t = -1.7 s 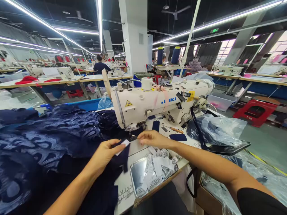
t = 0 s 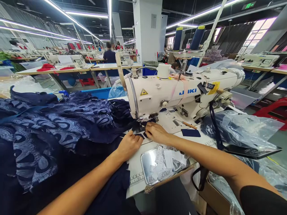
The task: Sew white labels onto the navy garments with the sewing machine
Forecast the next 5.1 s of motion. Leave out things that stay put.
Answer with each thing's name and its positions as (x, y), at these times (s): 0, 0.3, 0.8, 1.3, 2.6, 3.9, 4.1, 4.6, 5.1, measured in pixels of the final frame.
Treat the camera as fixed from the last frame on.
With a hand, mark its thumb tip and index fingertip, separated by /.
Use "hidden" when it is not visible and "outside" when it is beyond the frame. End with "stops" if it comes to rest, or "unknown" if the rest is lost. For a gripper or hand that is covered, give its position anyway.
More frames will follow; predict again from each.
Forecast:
navy lace garment: (110, 149) (110, 147) (112, 148) (114, 146) (113, 143) (113, 136) (113, 135) (112, 126) (115, 129)
left hand: (140, 138)/(138, 142) (141, 138)/(142, 139) (141, 138)/(142, 140) (143, 139)/(141, 142) (141, 137)/(145, 138) (143, 131)/(145, 132) (141, 131)/(144, 133) (126, 128)/(132, 126) (136, 131)/(140, 130)
right hand: (146, 132)/(147, 134) (145, 132)/(146, 136) (146, 132)/(146, 136) (148, 139)/(145, 140) (150, 132)/(144, 131) (149, 127)/(142, 126) (148, 126)/(142, 126) (145, 137)/(142, 131) (147, 131)/(142, 131)

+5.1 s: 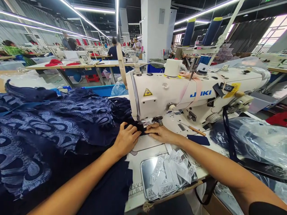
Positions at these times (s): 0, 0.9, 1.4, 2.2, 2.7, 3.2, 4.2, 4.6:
navy lace garment: (114, 130) (116, 127) (117, 126) (118, 123) (114, 121) (113, 124) (117, 124) (117, 124)
navy lace garment: hidden hidden hidden hidden hidden (113, 184) (113, 184) (103, 187)
left hand: (137, 134)/(141, 133) (135, 136)/(143, 136) (134, 134)/(142, 135) (131, 133)/(133, 133) (135, 129)/(136, 127) (135, 129)/(136, 126) (126, 145)/(132, 144) (101, 149)/(117, 140)
right hand: (149, 135)/(144, 134) (150, 136)/(145, 135) (148, 139)/(144, 133) (146, 133)/(147, 126) (157, 134)/(153, 135) (153, 135)/(151, 137) (156, 128)/(155, 127) (155, 134)/(154, 134)

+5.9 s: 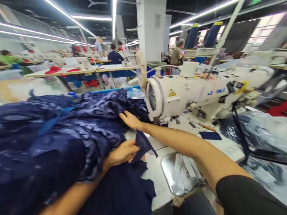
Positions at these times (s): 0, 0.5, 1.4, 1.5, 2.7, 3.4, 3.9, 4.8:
navy lace garment: (128, 156) (146, 159) (140, 152) (141, 152) (141, 155) (140, 136) (137, 142) (132, 145)
white label: hidden hidden (180, 148) (173, 148) (168, 146) hidden hidden hidden
small navy fabric tab: hidden hidden hidden hidden hidden hidden (175, 125) (160, 135)
left hand: (145, 150)/(144, 152) (160, 152)/(153, 156) (169, 138)/(166, 140) (171, 139)/(168, 141) (175, 144)/(172, 146) (162, 132)/(160, 138) (159, 138)/(158, 142) (159, 139)/(158, 139)
right hand: (119, 114)/(119, 116) (177, 149)/(177, 151) (183, 144)/(183, 147) (179, 141)/(178, 143) (171, 141)/(172, 142) (181, 105)/(175, 103) (176, 131)/(178, 129) (163, 134)/(164, 138)

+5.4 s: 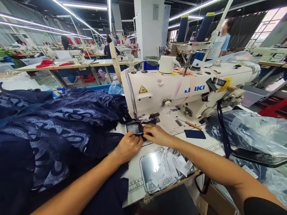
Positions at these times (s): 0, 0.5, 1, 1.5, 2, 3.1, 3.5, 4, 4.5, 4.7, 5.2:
navy lace garment: (111, 143) (110, 143) (110, 142) (112, 140) (111, 141) (108, 130) (110, 132) (110, 129) (111, 127) (112, 125) (112, 122)
small navy fabric tab: (142, 136) (142, 137) (144, 134) (144, 132) (145, 131) (138, 128) (140, 128) (141, 128) (141, 128) (141, 127) hidden
left hand: (140, 140)/(140, 140) (138, 141)/(137, 143) (141, 140)/(142, 143) (142, 137)/(143, 140) (142, 135)/(144, 139) (127, 129)/(130, 127) (137, 132)/(139, 133) (134, 134)/(141, 134) (134, 135)/(141, 134) (133, 135)/(141, 133) (130, 130)/(139, 127)
right hand: (144, 136)/(144, 138) (148, 142)/(144, 142) (150, 132)/(145, 132) (151, 130)/(143, 129) (151, 129)/(142, 127) (145, 138)/(141, 132) (146, 133)/(141, 132) (147, 134)/(142, 134) (147, 134)/(142, 134) (147, 134)/(143, 133) (146, 133)/(143, 128)

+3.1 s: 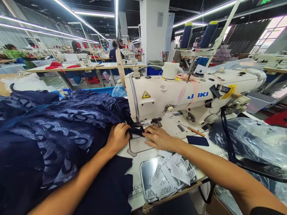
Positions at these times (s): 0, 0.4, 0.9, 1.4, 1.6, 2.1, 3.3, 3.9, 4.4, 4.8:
navy lace garment: (110, 133) (112, 135) (112, 132) (114, 130) (114, 128) (114, 125) (114, 125) (113, 126) (113, 131) (113, 131)
navy lace garment: (114, 182) (114, 182) (114, 182) (114, 182) (114, 182) (114, 182) (114, 182) (114, 182) (114, 182) (109, 186)
left hand: (129, 132)/(131, 130) (138, 136)/(140, 136) (135, 138)/(142, 138) (135, 139)/(143, 138) (134, 139)/(143, 137) (132, 134)/(141, 131) (136, 131)/(138, 128) (136, 128)/(136, 127) (128, 148)/(130, 152) (107, 178)/(112, 184)
right hand: (146, 143)/(143, 136) (148, 138)/(143, 136) (149, 138)/(144, 138) (149, 138)/(144, 138) (149, 138)/(144, 137) (148, 137)/(144, 132) (153, 137)/(152, 139) (151, 137)/(149, 138) (156, 131)/(155, 130) (153, 133)/(153, 131)

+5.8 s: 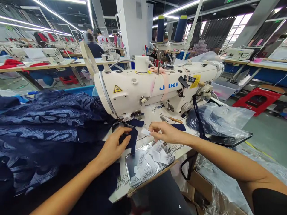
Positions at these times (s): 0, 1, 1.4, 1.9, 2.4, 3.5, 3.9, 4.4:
navy lace garment: (101, 158) (82, 176) stops
white label: (146, 131) (140, 143) (140, 150) (135, 149) stops
left hand: (130, 135)/(132, 131) (129, 150)/(132, 147) (125, 152)/(136, 148) (131, 146)/(134, 148) (133, 145)/(133, 145) (134, 148)/(135, 153) stops
right hand: (150, 135)/(151, 137) (152, 136)/(148, 136) (149, 147)/(143, 149) (140, 147)/(139, 151) (140, 145)/(140, 148) (137, 145)/(137, 149) stops

